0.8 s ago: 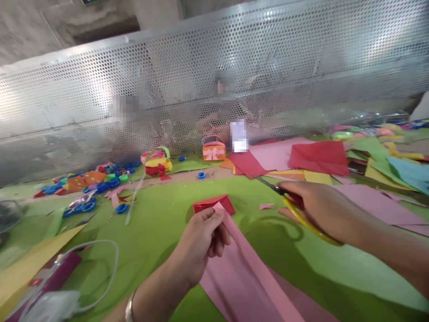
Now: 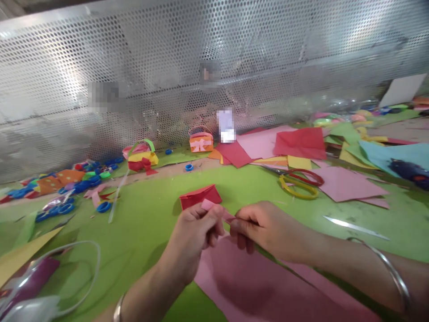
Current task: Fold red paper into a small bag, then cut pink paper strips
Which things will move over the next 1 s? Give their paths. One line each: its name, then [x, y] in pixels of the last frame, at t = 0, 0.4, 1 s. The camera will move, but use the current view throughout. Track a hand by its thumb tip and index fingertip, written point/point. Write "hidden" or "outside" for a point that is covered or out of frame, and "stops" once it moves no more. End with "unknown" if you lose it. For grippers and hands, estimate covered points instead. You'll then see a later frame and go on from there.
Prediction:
pink paper strip: [229, 217] [217, 203] [204, 200]
left hand: [227, 207]/[224, 223] [184, 184]/[179, 193] [199, 188]/[197, 206]
right hand: [225, 224]/[240, 247] [242, 217]/[258, 232] [240, 220]/[249, 234]

